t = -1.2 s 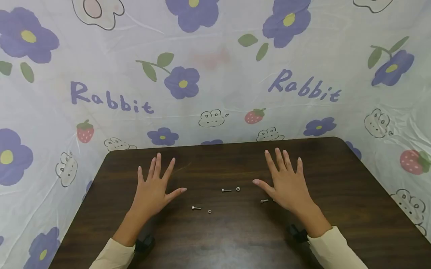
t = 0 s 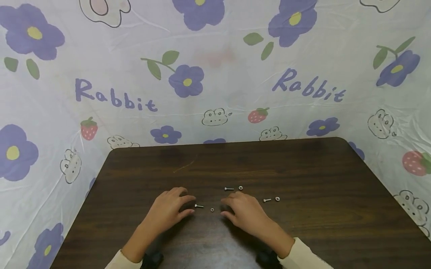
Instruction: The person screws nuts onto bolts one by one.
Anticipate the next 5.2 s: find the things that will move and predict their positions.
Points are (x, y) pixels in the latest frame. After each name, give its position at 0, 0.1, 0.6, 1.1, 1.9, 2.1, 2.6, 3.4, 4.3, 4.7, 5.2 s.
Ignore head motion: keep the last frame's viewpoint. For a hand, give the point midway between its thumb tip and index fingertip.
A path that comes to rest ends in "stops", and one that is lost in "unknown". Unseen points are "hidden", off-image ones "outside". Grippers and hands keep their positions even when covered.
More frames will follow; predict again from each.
silver bolt: (199, 206) (199, 206) (199, 206) (199, 206) (198, 207) (197, 206) (195, 203) (207, 183) (215, 165) (217, 164) (222, 167)
silver hex nut: (212, 210) (212, 210) (212, 210) (212, 210) (213, 210) hidden hidden hidden (225, 174) (227, 164) (227, 167)
left hand: (200, 199) (201, 199) (202, 200) (202, 201) (201, 201) (200, 200) (198, 196) (208, 177) (214, 162) (216, 161) (220, 164)
right hand: (224, 202) (222, 203) (215, 204) (215, 205) (216, 206) (215, 205) (216, 204) (219, 199) (228, 172) (230, 163) (231, 164)

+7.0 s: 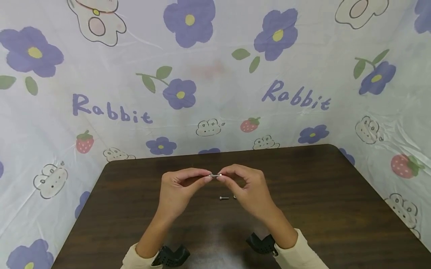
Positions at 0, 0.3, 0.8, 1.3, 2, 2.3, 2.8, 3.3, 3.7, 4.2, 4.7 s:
silver bolt: (214, 176) (215, 175) (216, 176) (218, 178) (217, 176) (216, 177) (218, 178) (218, 178) (218, 178) (222, 181) (218, 177)
silver hex nut: (218, 176) (220, 175) (221, 176) (222, 177) (222, 176) (221, 177) (222, 178) (223, 177) (222, 178) (226, 181) (222, 177)
right hand: (221, 173) (222, 173) (222, 173) (225, 176) (228, 169) (222, 174) (225, 175) (224, 171) (223, 175) (229, 178) (225, 174)

